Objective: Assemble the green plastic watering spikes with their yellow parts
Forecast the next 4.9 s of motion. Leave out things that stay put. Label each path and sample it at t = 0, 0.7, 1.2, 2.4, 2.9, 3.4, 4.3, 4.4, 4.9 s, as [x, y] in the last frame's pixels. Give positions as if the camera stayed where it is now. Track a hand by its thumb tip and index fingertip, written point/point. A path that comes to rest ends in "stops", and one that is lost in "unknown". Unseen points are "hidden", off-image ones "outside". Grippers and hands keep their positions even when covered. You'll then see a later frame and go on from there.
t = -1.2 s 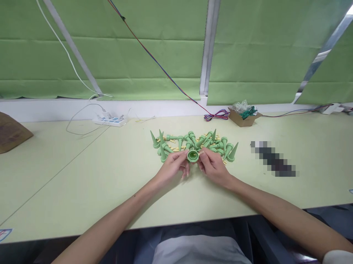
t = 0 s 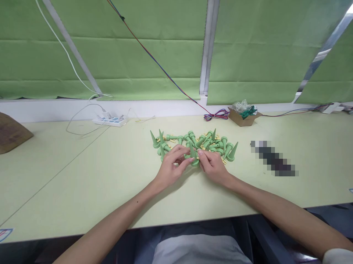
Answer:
left hand: [193, 159]/[193, 155] [190, 152]/[191, 170] [195, 158]/[190, 165] [191, 160]/[188, 163] [191, 151]/[191, 164] [195, 160]/[191, 164] [193, 161]/[196, 159] [193, 160]/[195, 154] [194, 155]/[191, 171]
right hand: [199, 151]/[205, 167] [198, 152]/[202, 163] [198, 153]/[200, 161] [199, 153]/[202, 167] [197, 154]/[201, 167] [197, 153]/[205, 167] [199, 149]/[205, 164] stops

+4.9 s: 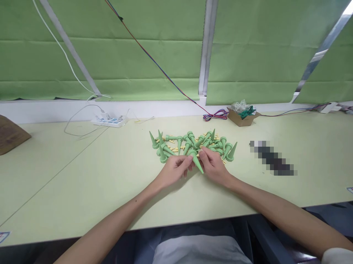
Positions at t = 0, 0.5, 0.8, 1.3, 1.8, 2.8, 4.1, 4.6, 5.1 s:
left hand: [194, 156]/[191, 172] [196, 161]/[192, 165] [198, 168]/[193, 158] [193, 164]/[196, 160] [192, 158]/[190, 160] [195, 159]/[191, 163] [192, 157]/[190, 154] [191, 151]/[193, 171] [191, 154]/[192, 169]

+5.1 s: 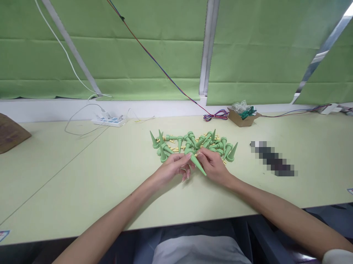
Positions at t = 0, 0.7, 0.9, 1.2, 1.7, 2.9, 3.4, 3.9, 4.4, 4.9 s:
left hand: [192, 154]/[193, 169] [197, 161]/[193, 159] [196, 163]/[193, 156] [194, 164]/[193, 156] [190, 166]/[196, 161] [193, 153]/[193, 168] [194, 157]/[188, 166] [195, 160]/[187, 166] [194, 164]/[188, 170] [194, 163]/[194, 158]
right hand: [198, 153]/[200, 164] [197, 154]/[204, 165] [197, 153]/[205, 165] [198, 153]/[205, 167] [198, 153]/[207, 170] [199, 153]/[202, 165] [197, 155]/[201, 165] [196, 155]/[203, 166] stops

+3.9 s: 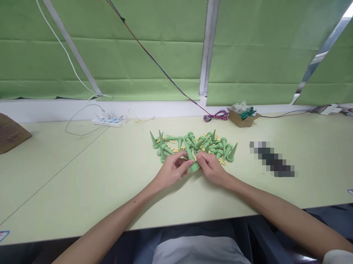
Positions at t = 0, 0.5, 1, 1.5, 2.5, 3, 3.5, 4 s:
small yellow valve: [195, 158] [196, 159] [196, 158] [196, 158] [194, 160] [192, 163] [191, 166] [190, 167]
left hand: [195, 161]/[187, 166] [194, 164]/[188, 170] [194, 164]/[194, 158] [193, 159]/[194, 158] [194, 156]/[189, 160] [191, 152]/[189, 164] stops
right hand: [196, 155]/[203, 166] [196, 153]/[205, 168] [195, 152]/[204, 167] [196, 152]/[202, 166] [196, 158]/[201, 168] [189, 164]/[198, 170] [188, 167]/[195, 173] [188, 167]/[193, 173]

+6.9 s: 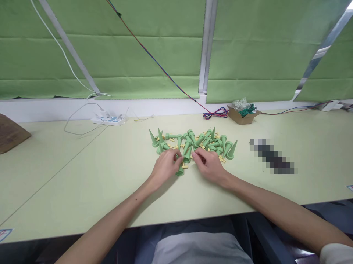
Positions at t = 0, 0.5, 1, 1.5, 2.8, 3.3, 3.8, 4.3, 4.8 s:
green plastic watering spike: [180, 168] [180, 168] [180, 168] [180, 168] [181, 167] [181, 166] [184, 160] stops
small yellow valve: [185, 166] [185, 166] [185, 166] [185, 166] [187, 168] [186, 171] [186, 156] [185, 155] hidden
small yellow valve: hidden hidden [181, 149] [187, 154] [192, 151] [191, 153] [193, 154] [192, 155] [190, 156]
left hand: [182, 157]/[182, 161] [181, 158]/[182, 163] [182, 153]/[182, 157] [189, 152]/[187, 157] [186, 161]/[183, 169] [184, 161]/[184, 167] [184, 150]/[185, 152] [183, 150]/[185, 149] [182, 148]/[180, 138]
right hand: [194, 154]/[198, 163] [193, 154]/[198, 163] [194, 154]/[195, 160] [190, 159]/[188, 160] [193, 154]/[192, 156] [193, 154]/[192, 156] [193, 154]/[193, 156] [192, 156]/[192, 158] [190, 158]/[190, 158]

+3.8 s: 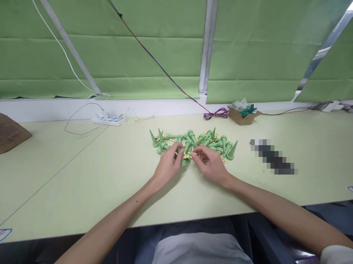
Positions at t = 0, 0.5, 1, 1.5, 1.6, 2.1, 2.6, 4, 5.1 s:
green plastic watering spike: [179, 139] [179, 139] [180, 146] [181, 149] stops
left hand: [184, 150]/[185, 153] [183, 150]/[185, 149] [183, 149]/[180, 138] [190, 151]/[186, 146] [190, 152]/[187, 147] [190, 150]/[185, 148] [190, 151]/[187, 155] [191, 152]/[187, 159] [190, 152]/[186, 159]
right hand: [193, 155]/[194, 156] [193, 157]/[193, 159] [191, 158]/[190, 158] [191, 157]/[191, 158] [191, 157]/[191, 158] [191, 158]/[190, 157] [191, 157]/[192, 158] [192, 154]/[199, 164] [191, 156]/[196, 165]

